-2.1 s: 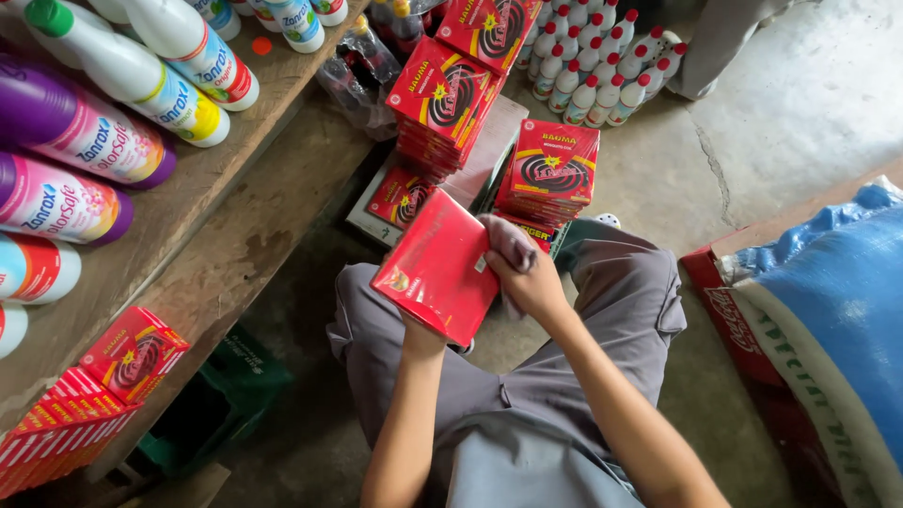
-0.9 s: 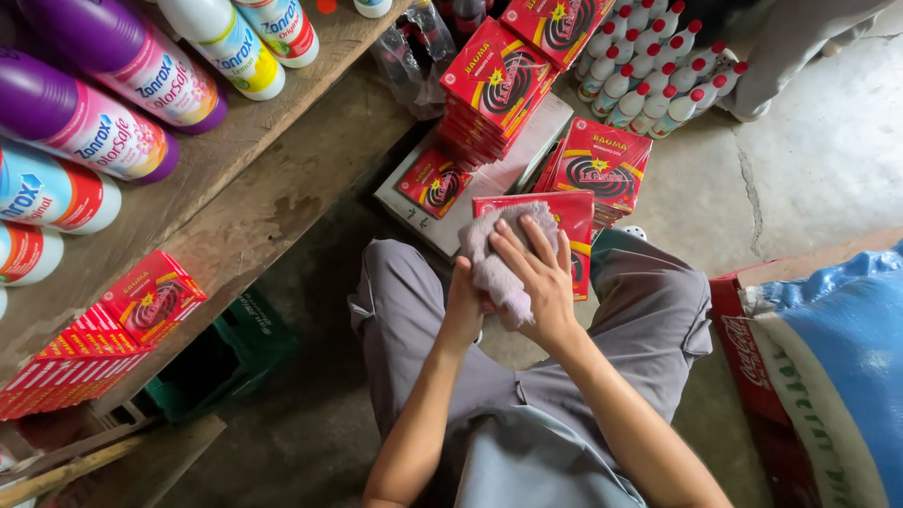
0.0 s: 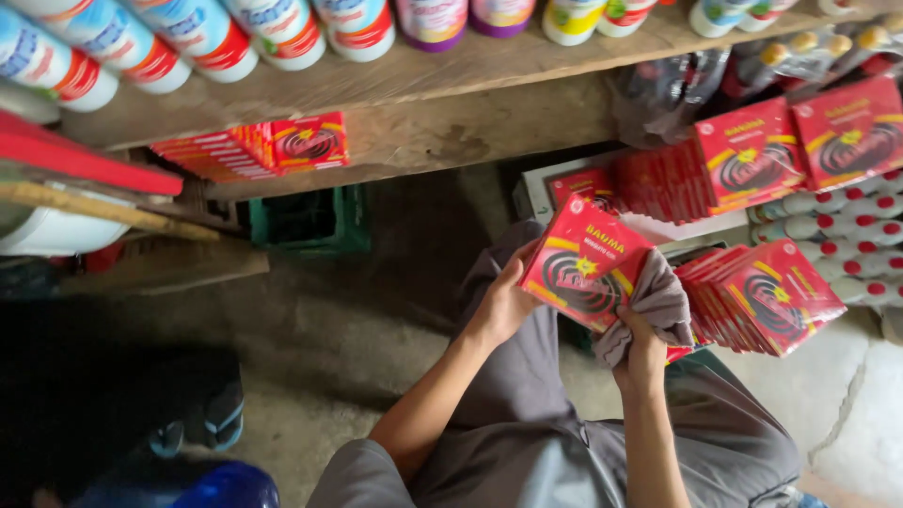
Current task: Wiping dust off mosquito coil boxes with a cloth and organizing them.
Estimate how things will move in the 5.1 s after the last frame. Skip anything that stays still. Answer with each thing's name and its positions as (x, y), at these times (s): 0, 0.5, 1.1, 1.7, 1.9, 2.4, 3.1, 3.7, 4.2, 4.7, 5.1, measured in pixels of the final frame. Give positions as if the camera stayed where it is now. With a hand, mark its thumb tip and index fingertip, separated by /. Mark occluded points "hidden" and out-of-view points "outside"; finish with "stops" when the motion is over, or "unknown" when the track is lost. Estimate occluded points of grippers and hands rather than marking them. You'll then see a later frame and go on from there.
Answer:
pale mauve cloth: (652, 303) (549, 279) (552, 308) (556, 310) (559, 311) (559, 309) (562, 310) (558, 308) (537, 298) (721, 386) (729, 451)
red Baoma mosquito coil box: (586, 264) (452, 221) (326, 148) (318, 142) (311, 140) (305, 141) (302, 141) (301, 145) (314, 118) stops
left hand: (527, 264)/(545, 244) (460, 259)/(451, 241) (339, 153)/(326, 153) (369, 168)/(333, 136) (360, 162)/(329, 129) (351, 159)/(318, 128) (348, 154)/(319, 130) (350, 162)/(321, 138) (406, 188)/(383, 167) (541, 228)/(536, 223) (550, 243)/(542, 245)
right hand: (620, 309)/(626, 287) (537, 294)/(544, 277) (538, 318)/(538, 306) (544, 320)/(541, 314) (548, 320)/(544, 317) (547, 321)/(540, 331) (551, 321)/(543, 325) (546, 318)/(552, 305) (539, 303)/(531, 301) (683, 405)/(763, 386) (692, 456)/(743, 443)

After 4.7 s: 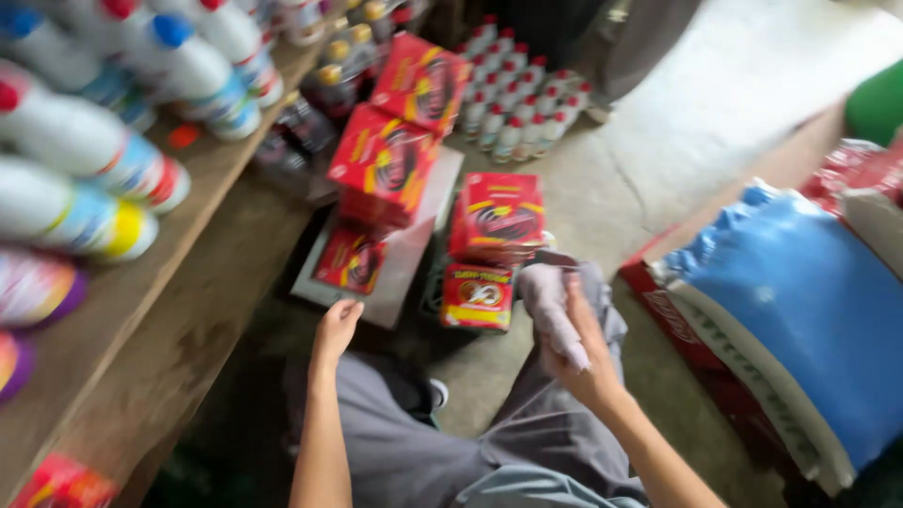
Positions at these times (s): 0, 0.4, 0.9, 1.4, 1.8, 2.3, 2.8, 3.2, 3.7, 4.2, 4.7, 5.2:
pale mauve cloth: (552, 310) (612, 317) (610, 302) (598, 298) (586, 298) (555, 306) (490, 319) (489, 279) (475, 336) (465, 343) (481, 263) (462, 346)
red Baoma mosquito coil box: (350, 260) (350, 260) (364, 248) (369, 246) (404, 260) (523, 303) (482, 317) (490, 352) (496, 309) (441, 306) (488, 347) (488, 304)
left hand: (358, 305)/(354, 301) (386, 290)/(384, 296) (369, 281)/(358, 286) (370, 284)/(362, 283) (382, 298)/(377, 285) (461, 350)/(462, 313) (422, 333)/(460, 316) (429, 308)/(471, 285) (439, 328)/(445, 300) (390, 330)/(424, 304) (400, 317)/(431, 281) (423, 340)/(435, 309)
right hand: (549, 346)/(568, 286) (601, 344)/(612, 303) (598, 320)/(611, 293) (588, 318)/(597, 286) (575, 324)/(584, 288) (524, 308)/(521, 294) (491, 363)/(491, 304) (467, 323)/(468, 265) (449, 410)/(440, 316) (454, 402)/(435, 326) (445, 309)/(446, 243) (439, 411)/(433, 328)

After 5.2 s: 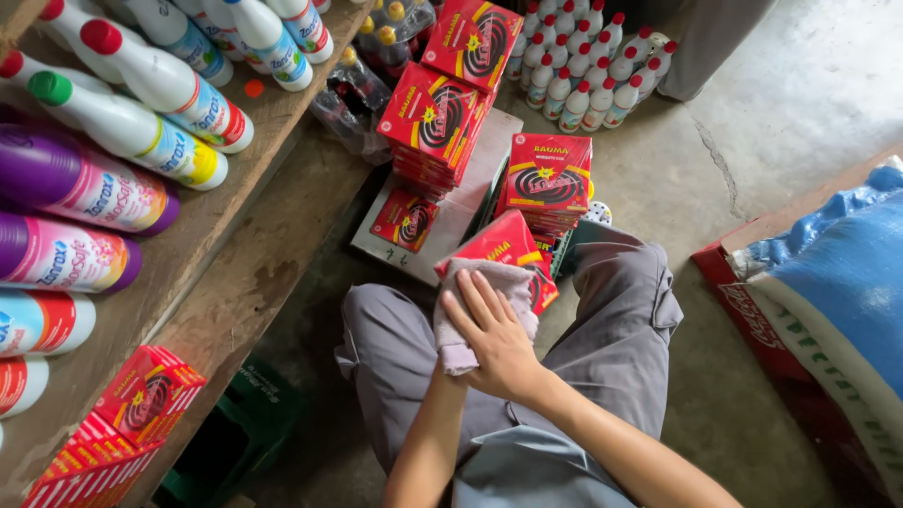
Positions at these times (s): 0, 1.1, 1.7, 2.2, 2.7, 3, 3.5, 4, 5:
pale mauve cloth: (480, 308) (543, 304) (493, 319) (513, 223) (486, 279) (517, 236) (558, 289) (497, 313) (539, 293)
red Baoma mosquito coil box: (501, 268) (472, 285) (489, 265) (485, 295) (517, 265) (501, 297) (480, 261) (495, 265) (465, 267)
left hand: (455, 305)/(470, 278) (398, 280)/(447, 253) (443, 280)/(466, 260) (435, 265)/(474, 240) (425, 265)/(482, 244) (428, 280)/(494, 244) (407, 261)/(456, 231) (441, 269)/(488, 259) (428, 276)/(447, 255)
right hand: (456, 365)/(451, 289) (517, 294)/(519, 281) (480, 375)/(464, 310) (482, 259)/(488, 203) (459, 335)/(456, 265) (491, 245)/(506, 195) (538, 274)/(526, 269) (485, 339)/(490, 295) (518, 280)/(515, 273)

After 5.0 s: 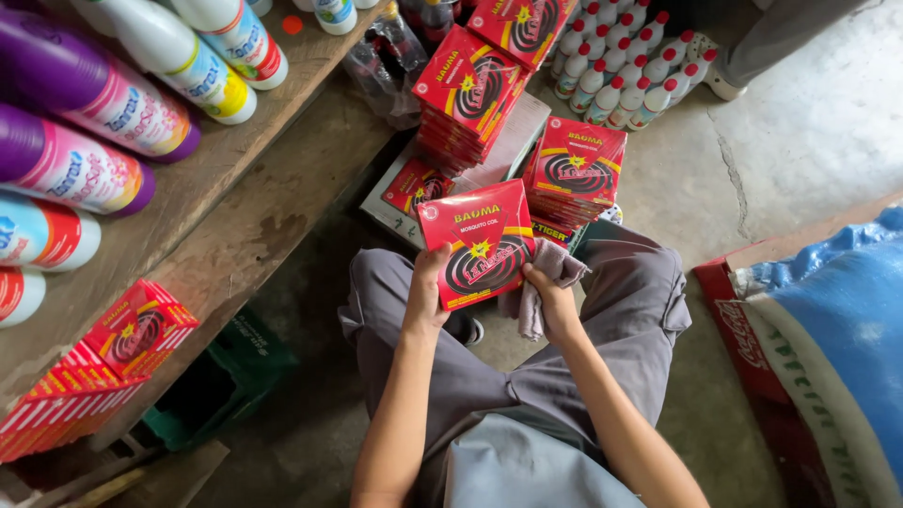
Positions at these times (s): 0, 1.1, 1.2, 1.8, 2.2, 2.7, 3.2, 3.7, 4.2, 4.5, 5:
pale mauve cloth: (547, 282) (522, 287) (545, 293) (561, 311) (566, 309) (568, 308) (565, 311) (563, 311) (563, 311) (559, 318) (704, 295)
red Baoma mosquito coil box: (480, 244) (268, 306) (226, 321) (162, 343) (161, 356) (154, 359) (158, 356) (158, 355) (167, 331) stops
left hand: (445, 245)/(463, 228) (315, 314)/(315, 303) (273, 323)/(269, 318) (188, 331)/(191, 331) (180, 340)/(173, 347) (173, 349)/(170, 366) (171, 347)/(187, 347) (169, 348)/(194, 338) (197, 359)/(224, 339) (294, 274)/(303, 272) (439, 213)/(440, 223)
right hand: (529, 266)/(526, 259) (517, 275)/(513, 268) (536, 279)/(531, 270) (551, 297)/(551, 290) (553, 299)/(552, 299) (554, 303)/(557, 302) (550, 302)/(552, 301) (549, 303)/(550, 303) (551, 302)/(552, 303) (551, 304)/(553, 313) (707, 296)/(713, 292)

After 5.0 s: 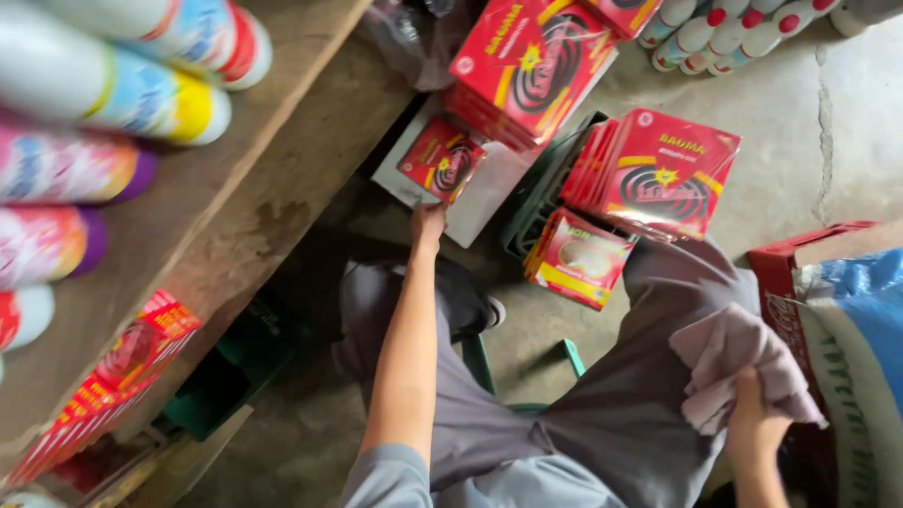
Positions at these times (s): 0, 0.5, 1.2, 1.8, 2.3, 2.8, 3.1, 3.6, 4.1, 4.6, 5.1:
pale mauve cloth: (741, 367) (712, 406) (693, 382) (612, 355) (511, 404) (525, 388) (528, 330) (481, 381) (507, 392) (582, 351) (540, 345)
red Baoma mosquito coil box: (442, 159) (428, 179) (450, 189) (538, 355) (528, 322) (493, 331) (553, 364) (539, 323) (526, 324) (521, 338) (568, 416)
left hand: (445, 201)/(445, 212) (437, 183)/(430, 185) (441, 205)/(429, 193) (490, 376)/(520, 326) (459, 328)/(498, 312) (457, 357)/(466, 311) (481, 307)/(509, 286) (448, 318)/(455, 283) (413, 337)/(429, 300) (460, 289)/(542, 278) (512, 333)/(567, 327)
right hand: (745, 372)/(752, 365) (711, 396)/(699, 388) (696, 386)/(696, 380) (582, 345)/(573, 321) (488, 474)/(486, 396) (492, 439)/(500, 375) (494, 393)/(495, 320) (472, 453)/(444, 379) (477, 444)/(478, 390) (543, 397)/(559, 345) (509, 376)/(532, 338)

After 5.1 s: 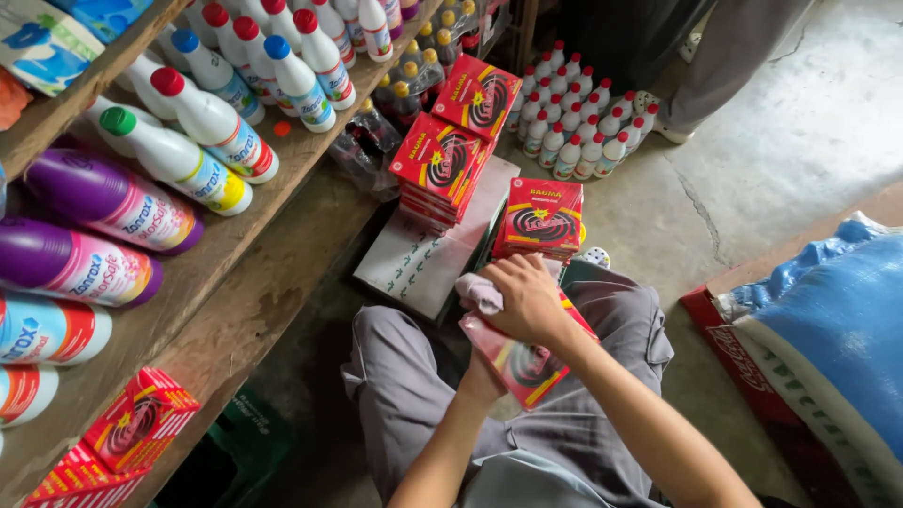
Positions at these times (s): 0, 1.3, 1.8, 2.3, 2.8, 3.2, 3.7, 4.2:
pale mauve cloth: (487, 289) (550, 305) (501, 351) (496, 259) (445, 290) (508, 308) (522, 314) (477, 335)
red Baoma mosquito coil box: (529, 346) (485, 309) (480, 310) (461, 307) (499, 302) (480, 303) (462, 295) (418, 313)
left hand: (478, 311)/(517, 296) (431, 311)/(462, 291) (469, 316)/(496, 300) (459, 313)/(459, 278) (452, 320)/(468, 292) (453, 294)/(459, 273) (469, 331)/(439, 310) (420, 353)/(415, 341)
right hand: (474, 320)/(480, 286) (529, 310)/(514, 304) (515, 352)/(501, 328) (486, 294)/(493, 250) (460, 340)/(438, 289) (501, 328)/(499, 306) (500, 306)/(485, 294) (455, 333)/(451, 314)

